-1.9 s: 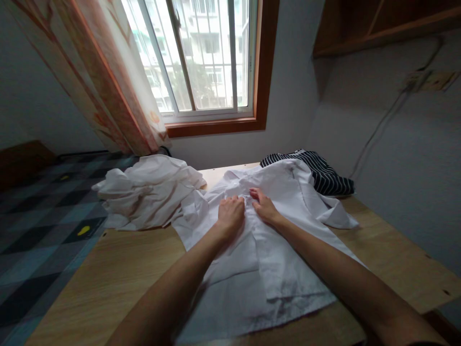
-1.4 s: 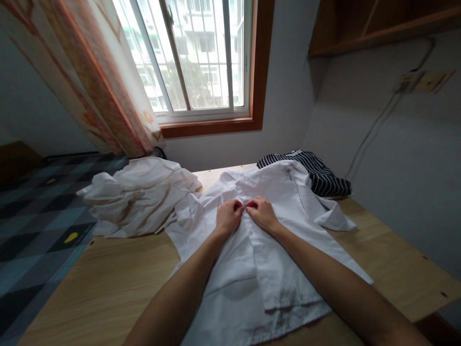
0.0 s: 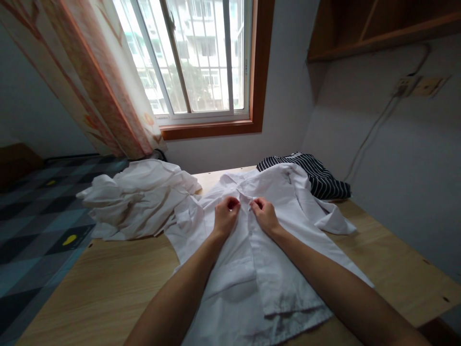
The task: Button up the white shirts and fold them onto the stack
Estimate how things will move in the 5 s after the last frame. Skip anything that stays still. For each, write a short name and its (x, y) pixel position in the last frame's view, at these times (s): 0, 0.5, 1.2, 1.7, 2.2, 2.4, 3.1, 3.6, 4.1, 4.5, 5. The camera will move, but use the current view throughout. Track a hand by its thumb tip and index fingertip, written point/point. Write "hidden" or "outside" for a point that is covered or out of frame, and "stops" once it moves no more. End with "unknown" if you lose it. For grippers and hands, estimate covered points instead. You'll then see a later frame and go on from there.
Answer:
white button-up shirt: (249, 240) (254, 246) (251, 248) (250, 248) (251, 247) (250, 247) (255, 248) (253, 258) (244, 256) (241, 262) (184, 221)
left hand: (238, 205)/(239, 205) (253, 215)/(247, 221) (245, 218)/(239, 217) (248, 218)/(243, 219) (250, 218)/(247, 220) (248, 218)/(250, 218) (201, 195)/(198, 191) (224, 223)/(222, 225) (168, 218)/(171, 227) (252, 315)/(248, 250) unknown
right hand: (252, 202)/(251, 206) (255, 189)/(256, 193) (249, 219)/(246, 219) (248, 218)/(248, 221) (250, 217)/(249, 219) (250, 216)/(248, 218) (315, 186)/(317, 185) (284, 216)/(277, 212) (339, 219)/(341, 210) (264, 280)/(253, 254) (256, 283)/(248, 248)

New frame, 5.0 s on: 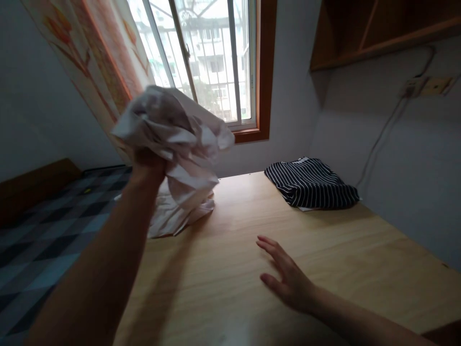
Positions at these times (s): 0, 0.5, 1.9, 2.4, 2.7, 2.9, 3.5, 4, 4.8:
white button-up shirt: (200, 218) (169, 197) (158, 203) stops
black shirt with white stripes: (311, 184) (311, 184) (270, 226) (267, 236) (260, 257) (254, 257) (265, 250) (261, 252) (258, 249)
right hand: (264, 275)/(256, 243) (269, 249)/(264, 224) (263, 284)/(263, 281) (276, 232)/(272, 216) (260, 227)/(257, 228) (259, 226)/(255, 226) (330, 215)/(325, 216) (256, 197)/(253, 196) (254, 195)/(253, 197)

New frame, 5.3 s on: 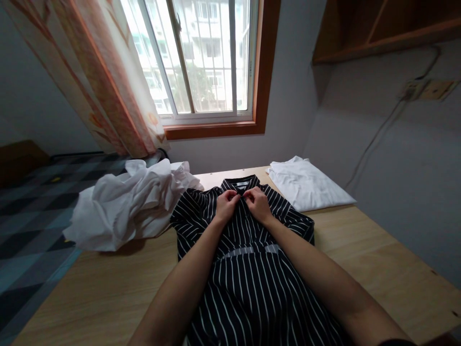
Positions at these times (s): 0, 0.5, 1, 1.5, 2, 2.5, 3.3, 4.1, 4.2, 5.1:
black shirt with white stripes: (249, 258) (249, 257) (250, 257) (250, 256) (250, 256) (251, 252) (245, 247) stops
left hand: (240, 196)/(239, 196) (242, 198)/(240, 197) (240, 195)/(240, 195) (241, 196)/(244, 194) (236, 194)/(236, 194) (247, 200)/(241, 205) (246, 200)/(240, 200) (246, 203)/(246, 200) (245, 201)/(243, 199) (245, 205)/(246, 198)
right hand: (248, 196)/(246, 195) (244, 196)/(244, 195) (244, 195)/(244, 197) (245, 194)/(244, 195) (254, 186)/(254, 189) (252, 184)/(253, 182) (247, 200)/(246, 201) (246, 200)/(247, 204) (250, 196)/(251, 203) (248, 203)/(251, 198)

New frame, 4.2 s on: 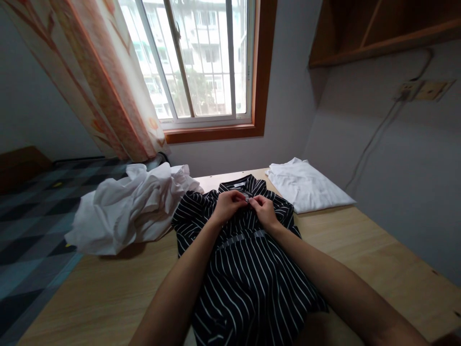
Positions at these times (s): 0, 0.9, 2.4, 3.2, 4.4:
black shirt with white stripes: (246, 250) (246, 251) (246, 252) (248, 250) (252, 261)
left hand: (245, 203)/(243, 201) (245, 207)/(245, 200) (246, 203)/(250, 203) (228, 199)/(228, 197) (153, 250)/(156, 247)
right hand: (249, 198)/(251, 205) (247, 205)/(250, 200) (249, 203)/(259, 203) (257, 205)/(260, 200) (343, 303)/(344, 301)

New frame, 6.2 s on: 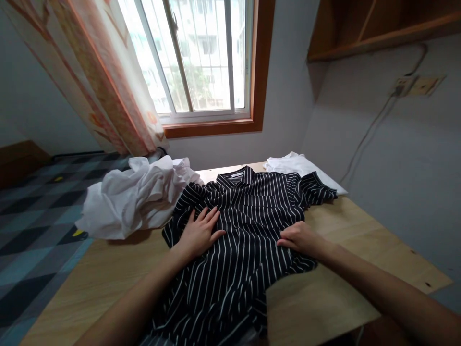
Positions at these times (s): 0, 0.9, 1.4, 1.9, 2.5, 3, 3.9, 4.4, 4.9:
black shirt with white stripes: (241, 238) (246, 249) (246, 246) (247, 246) (247, 245) (247, 245) (247, 244) (247, 243) (245, 249)
left hand: (223, 231)/(223, 215) (241, 207)/(242, 213) (240, 198)/(241, 204) (240, 197)/(241, 198) (239, 200)/(242, 197) (238, 202)/(243, 203) (243, 201)/(244, 198) (223, 190)/(221, 191) (239, 213)/(235, 215)
right hand: (275, 243)/(291, 248) (245, 208)/(246, 210) (244, 202)/(245, 204) (247, 197)/(246, 199) (247, 197)/(246, 199) (246, 197)/(246, 199) (245, 198)/(243, 200) (265, 193)/(266, 192) (247, 207)/(243, 210)

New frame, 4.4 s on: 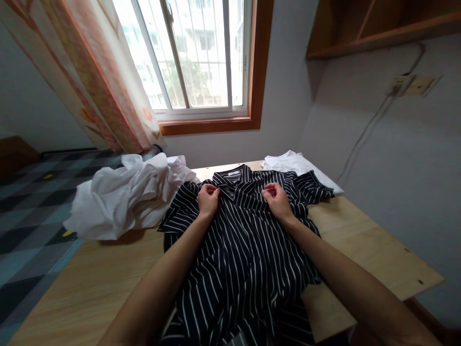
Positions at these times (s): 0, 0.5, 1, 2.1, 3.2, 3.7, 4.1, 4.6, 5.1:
left hand: (220, 188)/(217, 190) (236, 212)/(232, 214) (236, 210)/(234, 211) (226, 199)/(225, 197) (228, 244)/(227, 213) (237, 301)/(230, 298) (216, 305)/(202, 314) (222, 224)/(218, 227) (218, 196)/(212, 199)
right hand: (262, 192)/(263, 191) (243, 206)/(240, 208) (239, 208)/(238, 210) (251, 192)/(251, 196) (282, 186)/(274, 182) (278, 266)/(269, 257) (296, 270)/(288, 271) (271, 209)/(270, 210) (272, 178)/(271, 179)

